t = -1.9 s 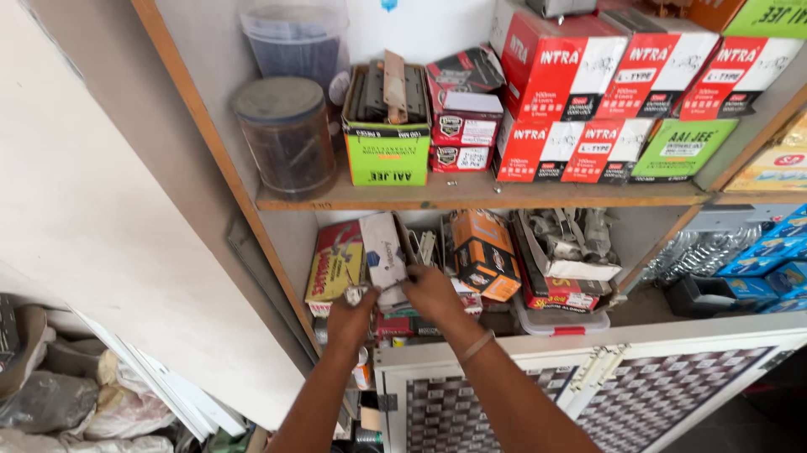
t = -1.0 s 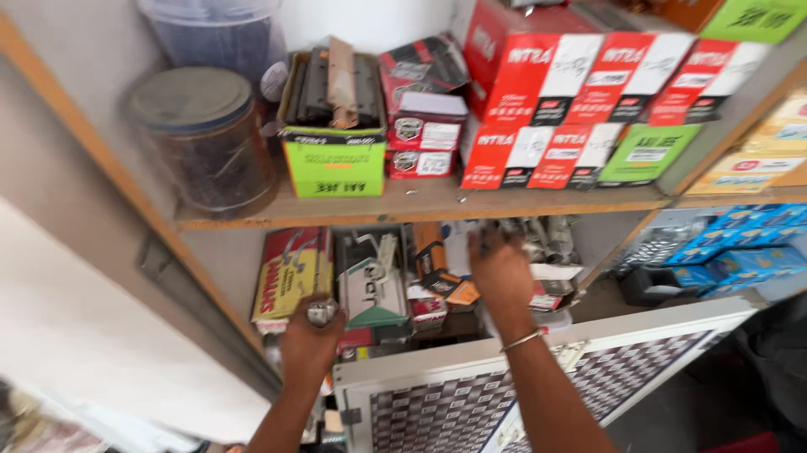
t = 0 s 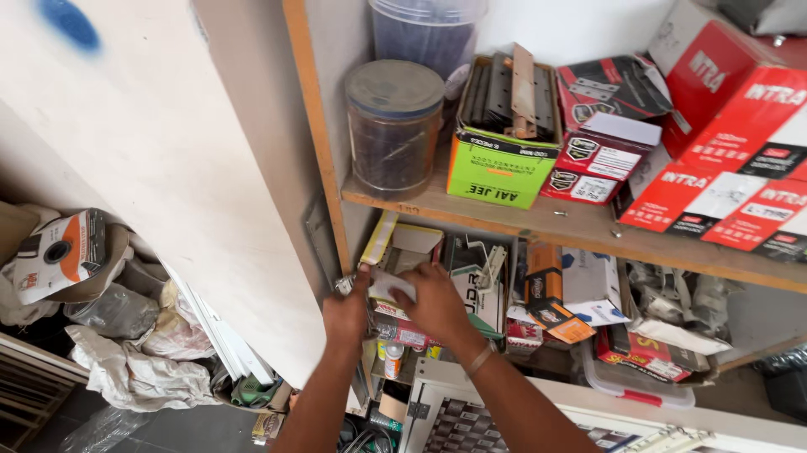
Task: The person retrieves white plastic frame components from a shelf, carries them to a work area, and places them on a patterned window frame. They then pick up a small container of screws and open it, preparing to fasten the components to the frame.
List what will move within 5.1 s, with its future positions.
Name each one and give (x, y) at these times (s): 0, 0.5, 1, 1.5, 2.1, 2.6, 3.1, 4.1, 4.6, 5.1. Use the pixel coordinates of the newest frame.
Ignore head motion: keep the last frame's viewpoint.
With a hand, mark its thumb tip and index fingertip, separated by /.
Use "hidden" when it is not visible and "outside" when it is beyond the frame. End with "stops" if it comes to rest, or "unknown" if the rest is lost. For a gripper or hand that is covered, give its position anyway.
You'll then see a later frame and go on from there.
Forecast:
bunch of white hinges and frame fittings: (345, 286) (360, 311) (373, 318) (374, 318) (371, 319) (370, 319) (373, 319) (374, 313) (373, 314) (359, 337)
handful of white window handles: hidden hidden (405, 274) (397, 276) (397, 279) (432, 269) (435, 269) (430, 266) (396, 276) (457, 273)
left hand: (366, 266)/(362, 288) (376, 315)/(359, 282) (384, 329)/(362, 279) (385, 328)/(360, 273) (382, 330)/(358, 275) (380, 333)/(357, 275) (383, 334)/(358, 278) (391, 332)/(360, 280) (389, 332)/(359, 280) (377, 347)/(354, 294)
right hand: (398, 295)/(401, 277) (395, 328)/(395, 310) (410, 304)/(406, 283) (401, 306)/(404, 283) (404, 285)/(410, 274) (428, 259)/(431, 254) (456, 262)/(435, 257) (415, 286)/(433, 281) (398, 302)/(409, 298) (447, 277)/(452, 280)

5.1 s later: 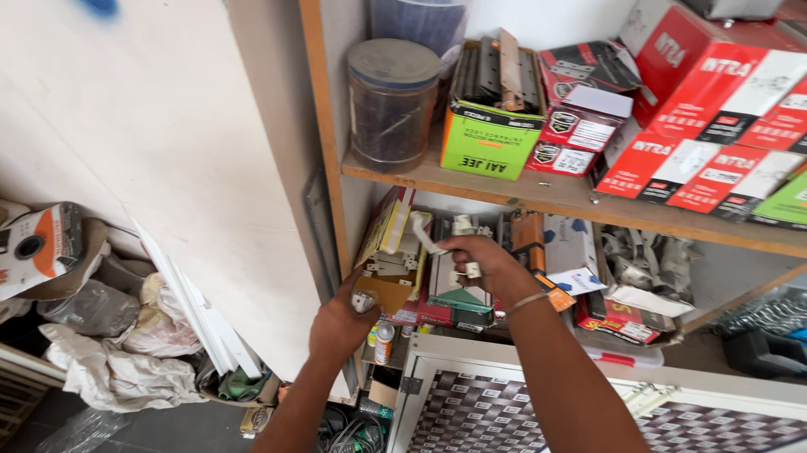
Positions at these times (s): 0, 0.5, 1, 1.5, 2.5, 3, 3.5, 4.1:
bunch of white hinges and frame fittings: (362, 302) (380, 319) (401, 286) (436, 277) (481, 307) (435, 321) (384, 316) (389, 345)
handful of white window handles: (451, 243) (403, 218) (516, 272) (486, 298) (502, 305) (495, 290) hidden hidden
left hand: (380, 310)/(356, 263) (398, 329)/(372, 280) (413, 305)/(386, 260) (457, 279)/(451, 282) (508, 311)/(494, 311) (420, 285)/(436, 287) (377, 296)/(401, 297) (400, 321)/(408, 327)
right hand: (443, 246)/(448, 249) (392, 213)/(399, 215) (499, 270)/(505, 265) (470, 297)/(471, 300) (506, 292)/(487, 294) (489, 290)/(481, 289) (373, 334)/(397, 307) (401, 336)/(420, 316)

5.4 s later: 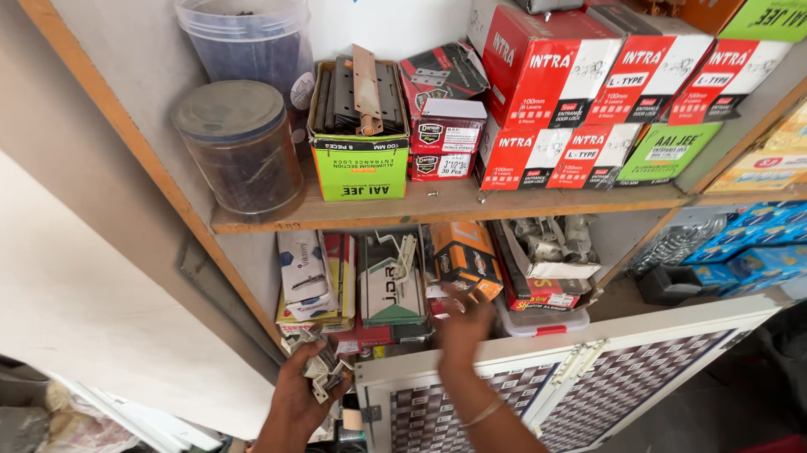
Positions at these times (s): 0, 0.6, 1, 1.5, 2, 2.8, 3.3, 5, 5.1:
bunch of white hinges and frame fittings: (320, 366) (345, 358) (346, 364) (356, 366) (341, 370) (365, 364) (391, 363) (306, 323) (304, 319)
orange and black box: (465, 258) (462, 256) (468, 253) (460, 256) (469, 262) (372, 266) stops
red and black hinge box: (440, 299) (440, 299) (440, 299) (440, 299) (440, 299) (449, 271) (445, 266) (467, 267) (471, 262)
left hand: (320, 343)/(331, 341) (349, 334)/(354, 321) (346, 341)/(350, 325) (360, 341)/(366, 338) (345, 346)/(351, 340) (371, 344)/(377, 344) (395, 344)/(404, 344) (331, 307)/(338, 302) (333, 298)/(341, 294)
right hand: (448, 295)/(471, 283) (485, 268)/(472, 274) (491, 278)/(480, 282) (420, 294)/(503, 275) (448, 288)/(501, 265) (457, 284)/(484, 268) (433, 283)/(467, 256) (475, 265)/(479, 263) (480, 264)/(483, 258)

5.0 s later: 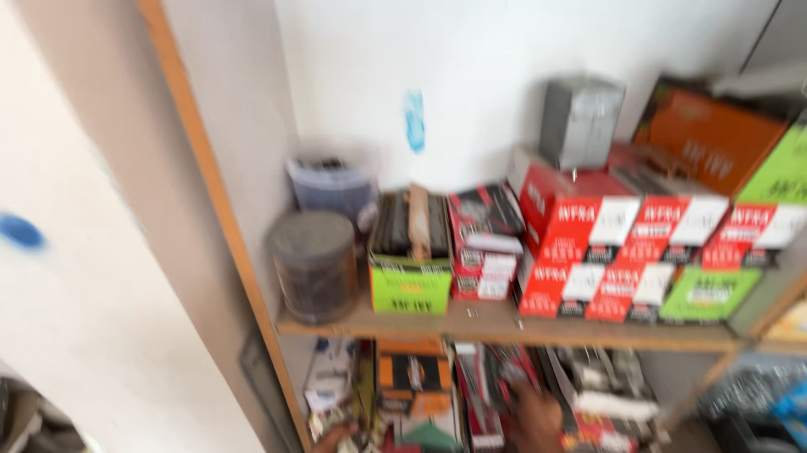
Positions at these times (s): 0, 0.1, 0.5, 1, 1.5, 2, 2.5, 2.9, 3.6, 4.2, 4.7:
bunch of white hinges and frame fittings: (334, 428) (332, 422) outside outside outside outside outside outside outside outside outside
red and black hinge box: (507, 384) (511, 379) (508, 395) (465, 207) (465, 223) (482, 223) stops
red and white Shyam box: (477, 393) (477, 393) (477, 393) (477, 393) (477, 393) (477, 393) (478, 399) (476, 391) (506, 383) (500, 386) (498, 374)
left hand: (361, 413)/(369, 408) (364, 403)/(373, 399) (386, 406)/(398, 405) outside outside outside outside/(471, 451) outside/(466, 450) outside outside outside
right hand: (515, 384)/(520, 381) (520, 383)/(524, 376) (562, 383)/(548, 355) (470, 184)/(478, 181) (494, 224)/(500, 229) outside outside/(519, 432) outside/(495, 408) (501, 432)/(530, 415) (500, 424)/(516, 414) (489, 420)/(510, 403)

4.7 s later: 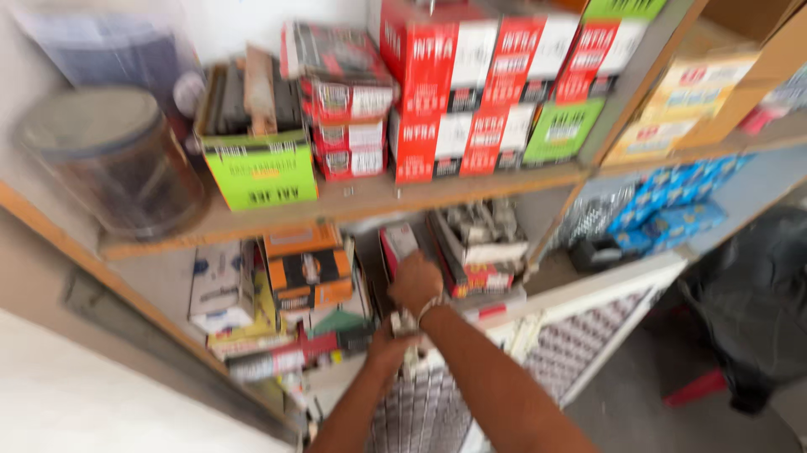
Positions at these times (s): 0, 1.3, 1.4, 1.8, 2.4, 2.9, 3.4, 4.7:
bunch of white hinges and frame fittings: (405, 330) (403, 325) (401, 326) (398, 337) stops
left hand: (419, 340)/(412, 314) (411, 323)/(400, 292) (409, 324)/(397, 292) (406, 336)/(404, 307) (402, 334)/(401, 305) (397, 339)/(398, 307) (397, 342)/(398, 309) (401, 343)/(404, 311)
right hand: (396, 287)/(413, 269) (420, 286)/(424, 284) (420, 287)/(421, 280) (427, 298)/(423, 301) (421, 253)/(416, 247) (409, 276)/(413, 276) (403, 292)/(407, 279) (406, 281)/(407, 280)

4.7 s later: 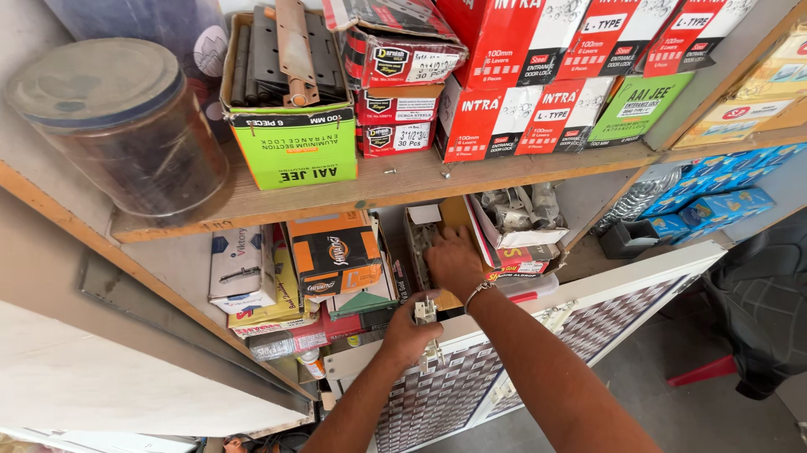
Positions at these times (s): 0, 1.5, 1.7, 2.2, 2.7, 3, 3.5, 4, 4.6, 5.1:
long white tower bolt: (424, 247) (440, 244) (460, 242) (435, 232) (427, 225) (430, 221) (417, 224) stops
left hand: (435, 331)/(437, 296) (431, 326)/(432, 290) (432, 326)/(434, 288) (436, 329)/(435, 288) (434, 322)/(428, 281) (435, 321)/(430, 281) (436, 322)/(431, 282) (439, 325)/(432, 283) (439, 323)/(430, 282) (439, 325)/(428, 289)
right hand: (437, 264)/(438, 263) (450, 262)/(446, 248) (460, 261)/(457, 248) (420, 230)/(434, 239) (416, 228)/(426, 213) (418, 231)/(422, 219) (412, 230)/(415, 203) (406, 226)/(417, 216) (404, 222)/(418, 212) (410, 227)/(421, 220)

